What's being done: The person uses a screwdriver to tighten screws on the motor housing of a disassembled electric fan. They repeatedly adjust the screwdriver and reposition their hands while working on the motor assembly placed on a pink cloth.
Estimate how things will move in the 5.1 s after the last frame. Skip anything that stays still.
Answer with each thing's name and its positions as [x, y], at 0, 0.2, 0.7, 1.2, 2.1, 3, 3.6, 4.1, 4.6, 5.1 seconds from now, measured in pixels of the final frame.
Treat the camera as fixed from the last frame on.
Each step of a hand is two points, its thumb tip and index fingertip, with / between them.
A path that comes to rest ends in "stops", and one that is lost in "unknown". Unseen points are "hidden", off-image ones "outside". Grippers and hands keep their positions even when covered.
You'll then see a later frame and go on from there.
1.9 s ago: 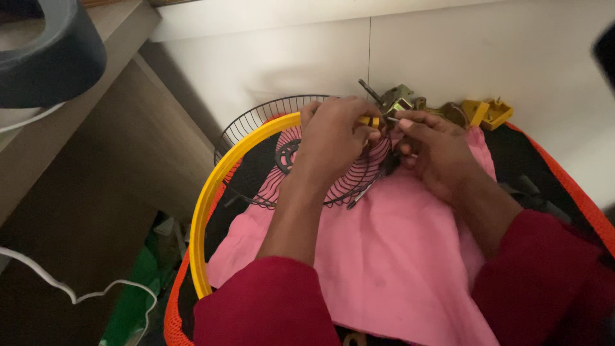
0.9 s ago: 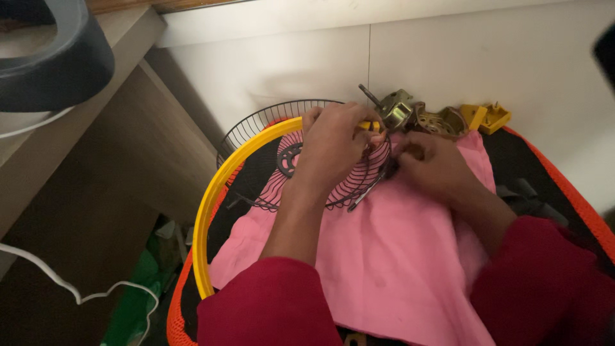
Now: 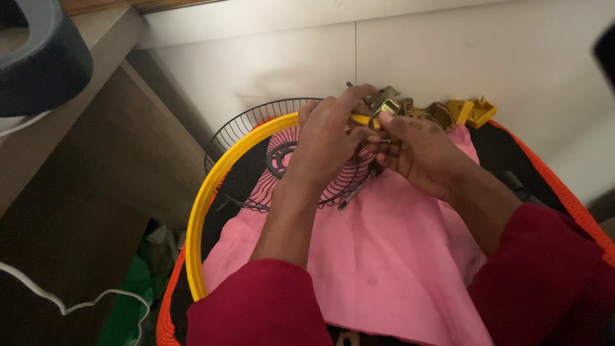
curved yellow plastic fan rim: [211, 180] [211, 180] [211, 180] [210, 181] [277, 251] [268, 193] [261, 194] [265, 193] [250, 170] [245, 188]
small yellow plastic clip: [378, 123] [384, 129] [417, 169] stops
left hand: [368, 133]/[374, 91] [371, 133]/[373, 93] [374, 130]/[373, 104] [373, 141]/[375, 115] [257, 88]/[244, 81] [399, 113]/[378, 124] [400, 135]/[391, 128] [399, 140]/[379, 147] [388, 152]/[377, 153] [384, 142]/[366, 123]
right hand: [388, 112]/[369, 123] [399, 119]/[384, 122] [417, 139]/[407, 154] [422, 133]/[410, 140] [379, 132]/[364, 138] [399, 105]/[394, 124] [404, 105]/[384, 112] [424, 97]/[394, 106] [411, 96]/[388, 109] [390, 108]/[383, 114]

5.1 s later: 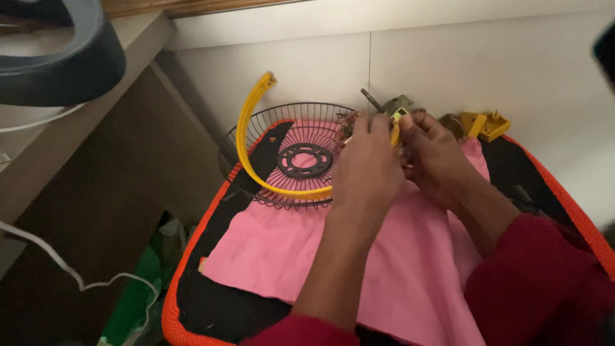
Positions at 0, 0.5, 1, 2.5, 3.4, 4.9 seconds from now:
curved yellow plastic fan rim: [264, 185] [268, 182] [265, 179] [262, 175] [262, 170] [253, 162]
dark-handled screwdriver: hidden hidden hidden [418, 141] [426, 154] [495, 111]
left hand: [400, 149]/[384, 131] [411, 128]/[392, 141] [409, 133]/[392, 144] [409, 132]/[395, 138] [415, 131]/[400, 133] [428, 135]/[412, 121]
right hand: [407, 118]/[399, 124] [425, 109]/[407, 121] [419, 126]/[406, 129] [405, 139]/[411, 132] [453, 117]/[445, 115] [556, 88]/[567, 87]

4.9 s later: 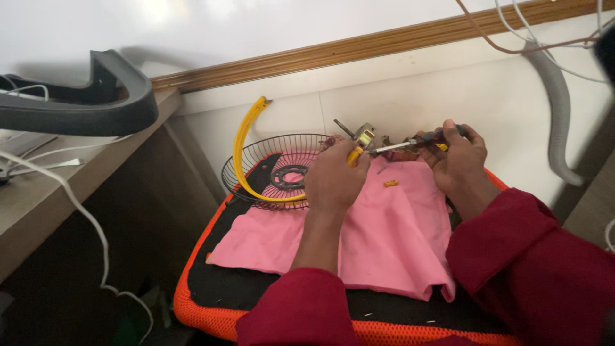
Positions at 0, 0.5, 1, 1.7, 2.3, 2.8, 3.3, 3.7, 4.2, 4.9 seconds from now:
left hand: [366, 154]/[356, 148] [366, 156]/[358, 148] [366, 159]/[358, 152] [365, 161]/[356, 156] [363, 154]/[356, 159] stops
right hand: [449, 124]/[459, 124] [448, 121]/[465, 122] [448, 124]/[467, 125] [437, 128]/[461, 112] [439, 116]/[463, 105] [430, 131]/[461, 106] [429, 130]/[461, 120] [431, 128]/[457, 119] [428, 134]/[459, 122] [427, 132]/[457, 118]

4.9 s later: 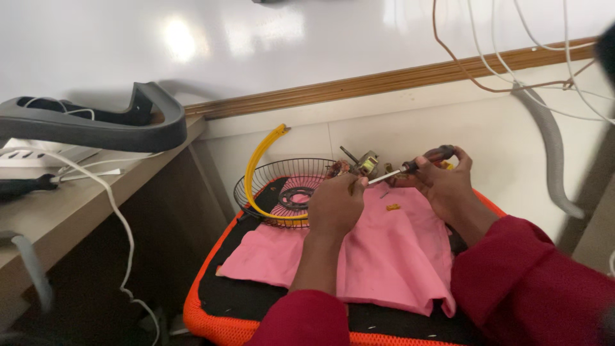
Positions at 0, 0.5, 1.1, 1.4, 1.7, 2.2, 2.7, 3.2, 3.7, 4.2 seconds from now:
right hand: [422, 162]/[450, 150] [427, 162]/[453, 157] [419, 162]/[449, 145] [420, 166]/[447, 149] [420, 163]/[434, 152] [421, 162]/[449, 147] [421, 165]/[444, 160] [418, 166]/[444, 154] [425, 164]/[446, 158] [419, 171]/[442, 160]

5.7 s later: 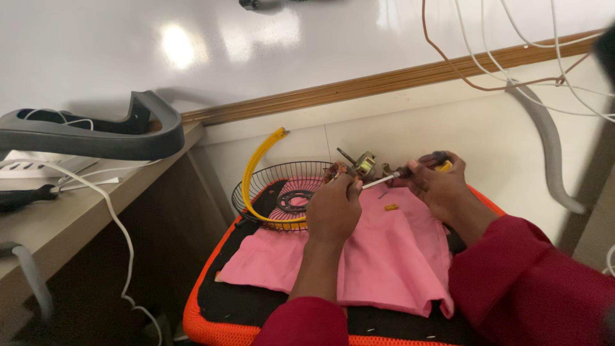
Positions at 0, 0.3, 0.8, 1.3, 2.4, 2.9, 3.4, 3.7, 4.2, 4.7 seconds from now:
right hand: [415, 166]/[438, 157] [414, 166]/[440, 156] [413, 166]/[433, 162] [413, 172]/[436, 163] [410, 170]/[431, 163] [412, 171]/[425, 163] [411, 168]/[427, 162] [413, 169]/[437, 161] [411, 170]/[434, 157] [411, 170]/[432, 158]

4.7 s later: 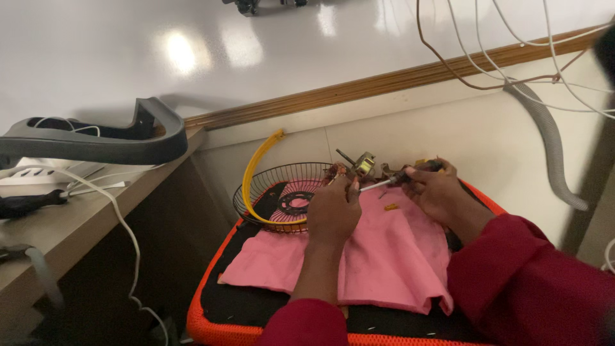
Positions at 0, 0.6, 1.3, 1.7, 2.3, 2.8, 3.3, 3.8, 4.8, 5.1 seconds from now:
curved yellow plastic fan rim: [248, 205] [250, 204] [248, 206] [248, 206] [247, 205] [248, 206] [248, 206] [249, 205] [247, 208] [242, 217]
dark-handled screwdriver: [401, 178] [403, 177] [403, 178] [402, 179] [399, 177] [400, 177] [400, 178] [406, 177] [383, 233] [383, 233]
left hand: [355, 182]/[350, 188] [357, 185]/[352, 190] [357, 185]/[350, 190] [360, 190]/[343, 191] [357, 188]/[344, 192] [356, 187]/[344, 191] [355, 186]/[344, 190] [356, 187]/[345, 191] [357, 191]/[343, 186] [358, 197]/[343, 184]
right hand: [412, 171]/[432, 159] [414, 172]/[440, 165] [411, 172]/[436, 163] [412, 175]/[438, 165] [409, 175]/[437, 159] [410, 170]/[437, 157] [411, 172]/[429, 160] [422, 165]/[446, 161] [391, 208]/[386, 202] [392, 205]/[376, 203]

